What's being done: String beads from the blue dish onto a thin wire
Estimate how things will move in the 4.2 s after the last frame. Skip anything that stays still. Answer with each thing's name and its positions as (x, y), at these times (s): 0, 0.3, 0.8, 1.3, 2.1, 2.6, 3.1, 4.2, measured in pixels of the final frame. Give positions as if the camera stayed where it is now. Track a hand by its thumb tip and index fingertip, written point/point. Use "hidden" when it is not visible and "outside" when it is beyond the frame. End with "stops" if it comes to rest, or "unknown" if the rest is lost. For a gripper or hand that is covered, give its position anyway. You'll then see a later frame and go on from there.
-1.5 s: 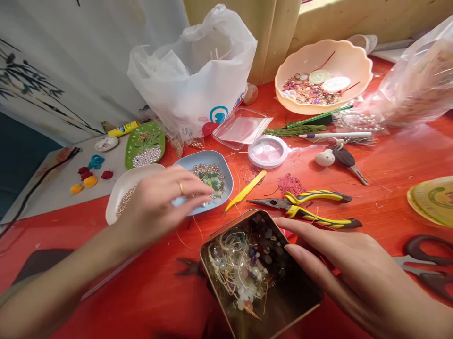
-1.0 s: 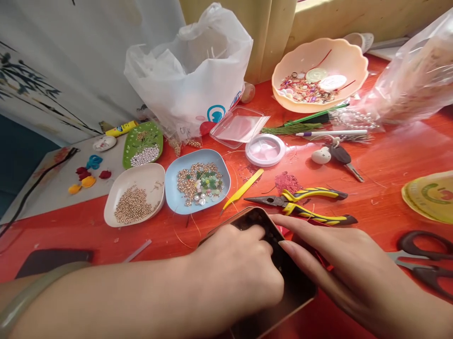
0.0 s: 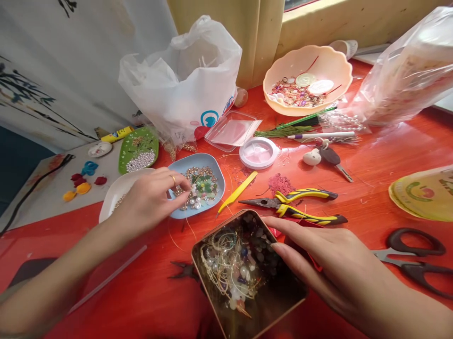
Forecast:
square metal tin: (249, 273) (248, 273) (264, 283) (250, 275) (249, 274) (263, 285) (263, 286) (253, 279)
left hand: (186, 187)/(188, 192) (195, 201)/(204, 199) (262, 267)/(259, 272) (231, 228)/(232, 235) (214, 228)/(223, 228) (252, 255)/(258, 260) (253, 258)/(259, 259) (227, 237)/(230, 245)

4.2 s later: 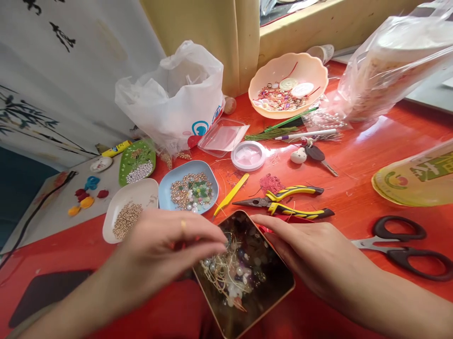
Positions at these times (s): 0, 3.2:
square metal tin: (244, 273) (220, 274)
left hand: (216, 235)/(220, 242) (184, 204)/(189, 204)

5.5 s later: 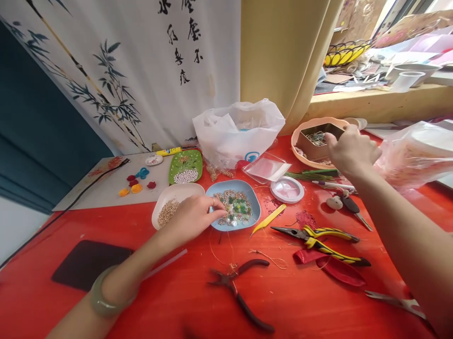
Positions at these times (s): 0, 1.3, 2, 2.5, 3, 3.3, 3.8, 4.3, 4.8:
thin wire: hidden (254, 220) (282, 176) (268, 203) (254, 212) stops
left hand: (225, 210)/(226, 213) (252, 238)/(251, 239) (248, 261)/(247, 262) (255, 213)/(255, 198) (251, 209)/(252, 214) (238, 209)/(238, 214) (218, 199)/(220, 202) (223, 211)/(227, 218) (230, 209)/(235, 214)
right hand: (320, 128)/(304, 141) (260, 212)/(254, 208) (288, 171)/(288, 168) (279, 199)/(276, 205) (262, 210)/(257, 213) (264, 206)/(264, 214) stops

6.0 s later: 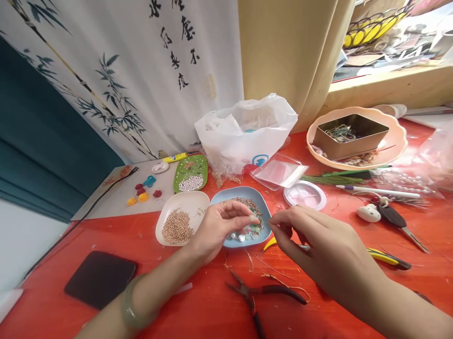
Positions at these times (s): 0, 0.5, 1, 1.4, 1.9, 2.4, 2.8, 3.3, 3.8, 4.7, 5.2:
thin wire: (267, 223) (266, 229) (267, 229) (266, 229) (261, 232) (263, 228) (391, 135) (270, 229) (258, 226) (255, 215) (266, 232)
left hand: (256, 219)/(249, 216) (260, 223)/(253, 222) (260, 224)/(254, 222) (260, 225)/(255, 223) (261, 225)/(257, 222) (279, 236)/(274, 233) (281, 253)/(280, 252) (266, 223)/(262, 223) (254, 208)/(250, 208) (265, 220)/(260, 221) (270, 237)/(269, 239)
right hand: (281, 223)/(276, 232) (284, 228)/(277, 242) (284, 231)/(279, 244) (283, 231)/(278, 243) (264, 228)/(265, 227) (266, 224)/(271, 234) (404, 111)/(379, 128) (341, 160)/(317, 167) (257, 229)/(260, 250) (266, 230)/(273, 254) (263, 213)/(262, 225)

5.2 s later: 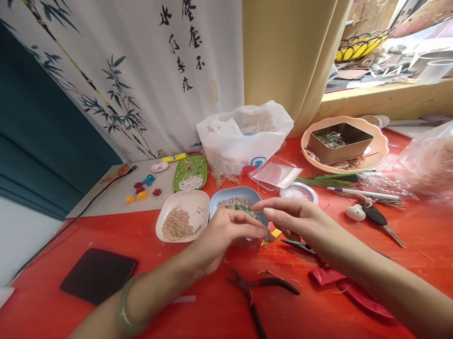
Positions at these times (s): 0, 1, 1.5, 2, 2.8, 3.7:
thin wire: (265, 226) (303, 172) (303, 186) (292, 193) (267, 211) (266, 211)
pale round bead: hidden (259, 269) (245, 270) stops
left hand: (269, 230)/(268, 232) (255, 267)/(262, 271) (251, 216)/(255, 220) (253, 218)/(259, 224) (249, 203)/(245, 200) (245, 201)/(242, 195)
right hand: (263, 209)/(261, 220) (311, 161)/(306, 163) (297, 175)/(296, 181) (287, 186)/(289, 194) (284, 217)/(283, 227) (283, 217)/(281, 226)

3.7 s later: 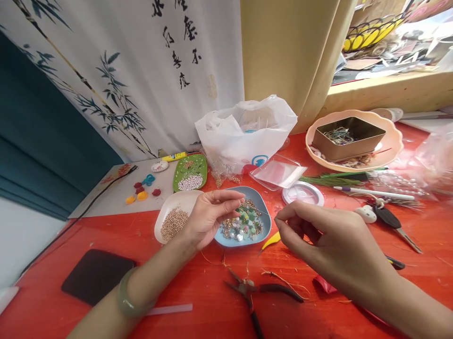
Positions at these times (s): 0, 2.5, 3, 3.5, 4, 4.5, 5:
thin wire: (266, 215) (311, 194) (288, 197) (285, 200) (283, 202) (281, 200) (278, 204)
left hand: (244, 203)/(241, 196) (232, 214)/(235, 214) (231, 226)/(237, 233) (230, 225)/(237, 232) (232, 224)/(237, 229) (222, 215)/(229, 219) (218, 224)/(223, 228)
right hand: (285, 221)/(282, 231) (309, 176)/(306, 184) (282, 197)/(281, 200) (284, 200)/(282, 205) (281, 202)/(281, 208) (281, 202)/(280, 210) (277, 206)/(277, 212)

